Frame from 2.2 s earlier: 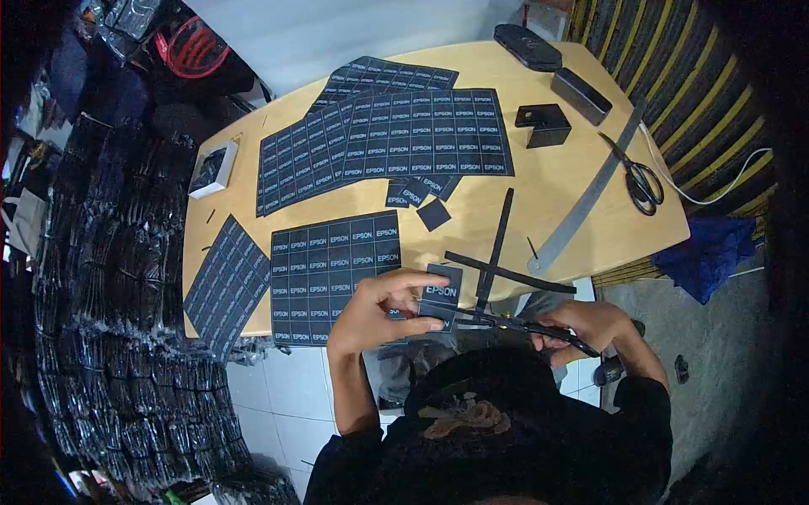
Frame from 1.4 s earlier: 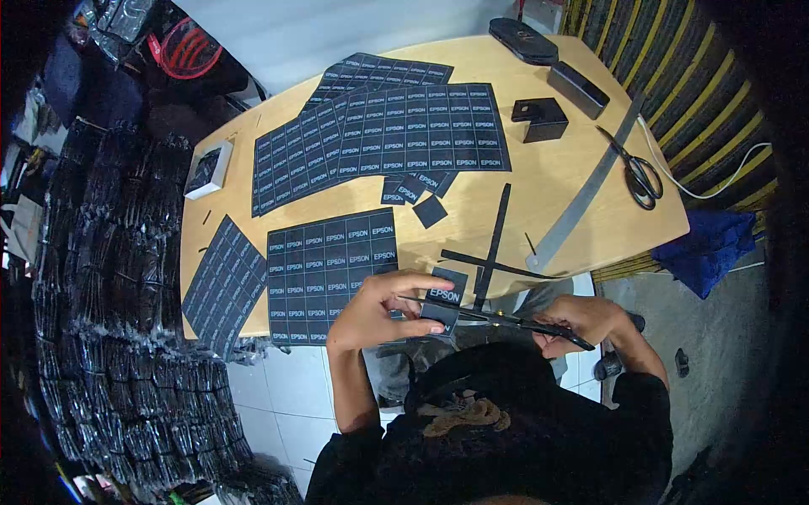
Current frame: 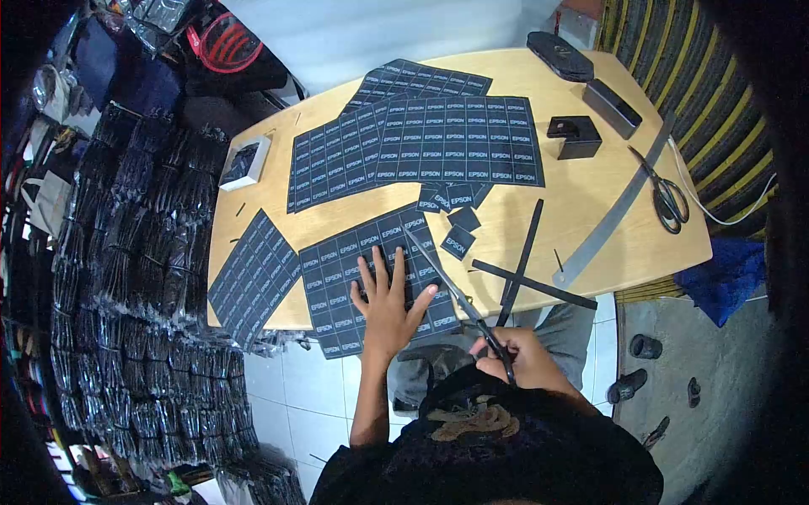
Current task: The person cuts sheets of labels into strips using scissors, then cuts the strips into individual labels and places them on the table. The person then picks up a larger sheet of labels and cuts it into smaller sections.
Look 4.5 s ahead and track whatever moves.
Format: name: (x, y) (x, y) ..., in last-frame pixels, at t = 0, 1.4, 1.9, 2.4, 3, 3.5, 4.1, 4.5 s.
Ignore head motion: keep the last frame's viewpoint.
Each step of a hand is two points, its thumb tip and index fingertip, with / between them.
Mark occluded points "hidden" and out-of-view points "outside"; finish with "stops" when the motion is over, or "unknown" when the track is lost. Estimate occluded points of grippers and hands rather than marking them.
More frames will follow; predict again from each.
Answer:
large black tailor scissors: (466, 307) (476, 349) (473, 352) (469, 348) stops
left hand: (429, 291)/(396, 254) (441, 327)/(435, 322) (442, 326)/(433, 320) stops
right hand: (476, 369)/(479, 356) (489, 405)/(495, 395) (480, 402)/(487, 393) (478, 399)/(485, 393) (479, 400)/(484, 391) (476, 399)/(483, 393) stops

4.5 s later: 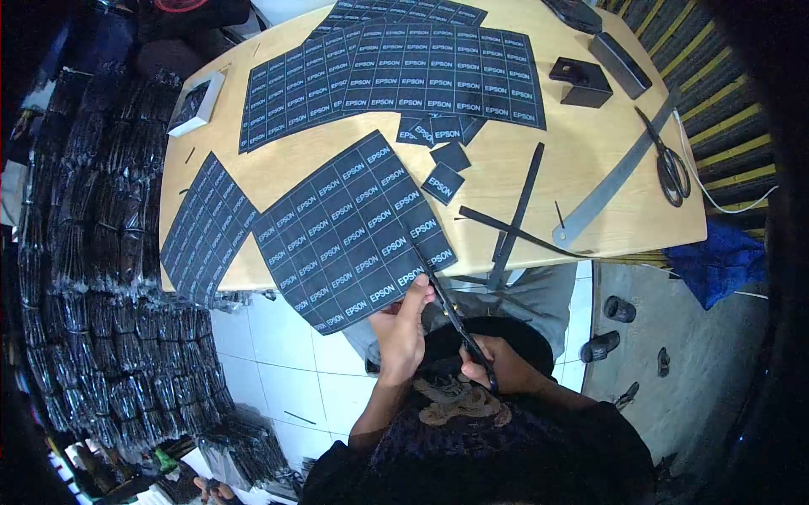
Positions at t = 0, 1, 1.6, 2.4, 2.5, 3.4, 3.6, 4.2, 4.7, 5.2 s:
large black tailor scissors: (449, 307) (451, 301) (450, 296) (447, 278) (447, 278) (446, 274) (446, 273) (440, 267) (440, 263) (435, 260)
black EPSON label sheet: (353, 231) (361, 235) (361, 235) (364, 242) (363, 242) (360, 250) (361, 249) (357, 260) (351, 264) (346, 266)
left hand: (420, 280)/(411, 274) (431, 286)/(423, 280) (430, 288)/(422, 280) (439, 298)/(434, 290) (439, 298)/(434, 290) (445, 309)/(437, 301) (446, 312)/(436, 300) (438, 319)/(435, 310) (430, 320)/(427, 324) (430, 320)/(425, 316)
right hand: (459, 369)/(469, 366) (459, 360)/(466, 356) (455, 353)/(467, 357) (452, 343)/(448, 343) (453, 341)/(446, 339) (448, 331)/(440, 332) (448, 330)/(450, 340) (448, 330)/(448, 337) (445, 320)/(456, 336) (443, 313)/(456, 331)

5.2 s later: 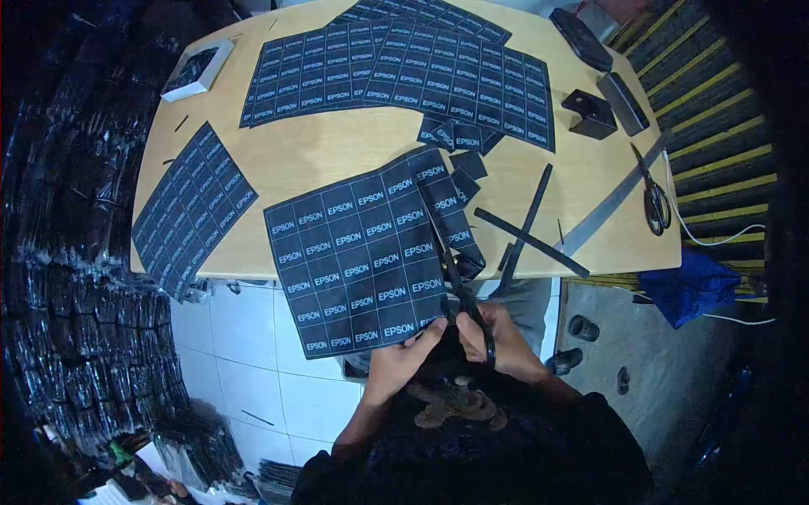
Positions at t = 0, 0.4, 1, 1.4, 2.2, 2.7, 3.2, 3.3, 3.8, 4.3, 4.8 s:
large black tailor scissors: (450, 263) (453, 259) (450, 250) (450, 245) (440, 238) (455, 231) (642, 188) (631, 197) (659, 204) (659, 204) (654, 198)
black EPSON label sheet: (356, 261) (357, 265) (354, 256) (352, 254) (343, 254) (313, 222) stops
long strip of EPSON labels: hidden hidden hidden hidden (438, 197) (438, 197) (463, 186) (463, 184) (460, 174) (457, 180) (451, 223)
thin black offcut strip: (532, 241) (532, 241) (532, 241) (441, 238) (429, 233) (414, 216) (597, 164) (584, 197) (605, 191) (591, 219) (578, 200)
thin black offcut strip: (527, 226) (527, 226) (527, 226) (521, 209) (507, 186) (503, 182) (513, 184) (517, 184) (512, 154) (558, 187) (553, 192)
left hand: (438, 323)/(432, 319) (445, 331)/(439, 316) (441, 327)/(435, 309) (451, 327)/(444, 305) (438, 318)/(428, 301) (413, 312)/(416, 307) (468, 244)/(457, 222) (471, 230)/(461, 209) (486, 214)/(474, 200) (558, 228)/(554, 186) (450, 209)/(438, 183)
right hand: (457, 316)/(465, 335) (460, 305)/(463, 326) (454, 291)/(453, 320) (448, 288)/(445, 305) (449, 279)/(461, 317) (452, 302)/(477, 311) (618, 217)/(609, 241) (628, 236)/(607, 255) (670, 274)/(628, 269) (656, 246)/(638, 252) (660, 249)/(637, 278)

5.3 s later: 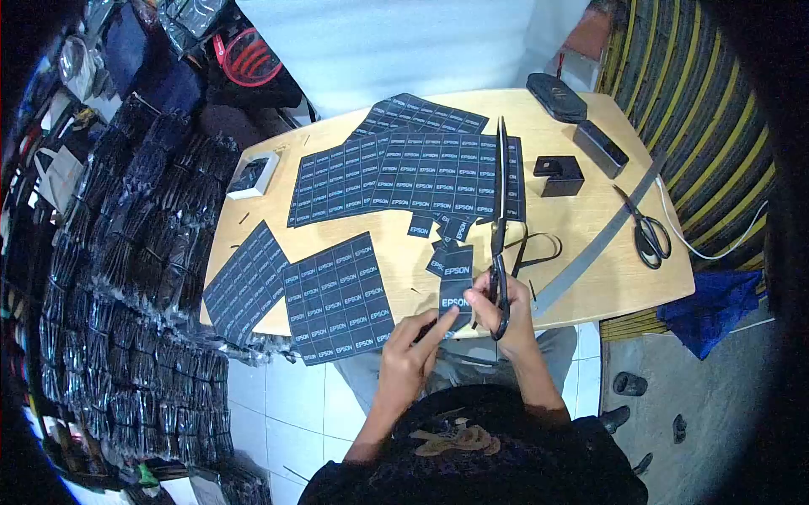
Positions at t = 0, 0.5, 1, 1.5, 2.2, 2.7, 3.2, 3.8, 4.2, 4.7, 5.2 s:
large black tailor scissors: (499, 230) (479, 250) (498, 324) (496, 348) (480, 351) (479, 350) (480, 350) (481, 351) (521, 335) (493, 277) (474, 259)
long strip of EPSON labels: (455, 288) (416, 311) (382, 317) (391, 324) (398, 368) (404, 363) (400, 369) (407, 357) (408, 333) (429, 354) (440, 337)
single square EPSON label: hidden hidden hidden hidden hidden hidden hidden (436, 307) (432, 273) (439, 263) (439, 263)
left hand: (433, 343)/(452, 311) (426, 319)/(421, 302) (391, 320)/(375, 290) (399, 333)/(392, 294) (420, 348)/(420, 311) (422, 349)/(423, 312) (425, 350)/(424, 312) (425, 351)/(423, 311) (421, 313)/(419, 277) (446, 311)/(426, 256) (450, 314)/(411, 267)
right hand: (469, 294)/(474, 293) (450, 329)/(459, 321) (528, 397)/(525, 364) (536, 409)/(531, 382) (530, 407)/(527, 384) (524, 403)/(527, 383) (524, 399)/(533, 382) (523, 393)/(532, 382) (540, 388)/(552, 376) (472, 350)/(475, 336) (455, 329)/(459, 326)

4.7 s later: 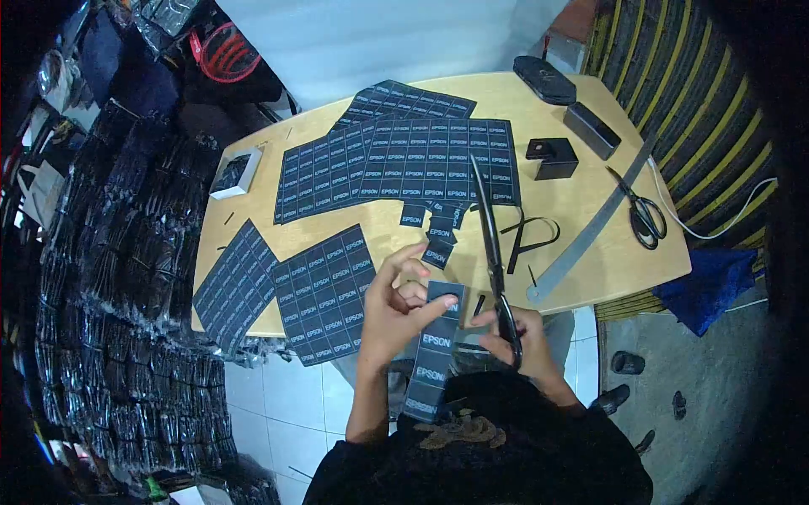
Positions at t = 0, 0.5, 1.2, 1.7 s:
large black tailor scissors: (494, 265) (474, 248) (533, 268) (500, 345)
long strip of EPSON labels: (434, 350) (445, 331) (416, 299) (419, 323)
left hand: (448, 303)/(423, 246) (452, 307)/(409, 260) (415, 310)/(399, 278) (424, 336)/(419, 291)
right hand: (477, 342)/(478, 326) (459, 322)/(462, 318) (516, 347)/(524, 325) (537, 398)/(529, 378)

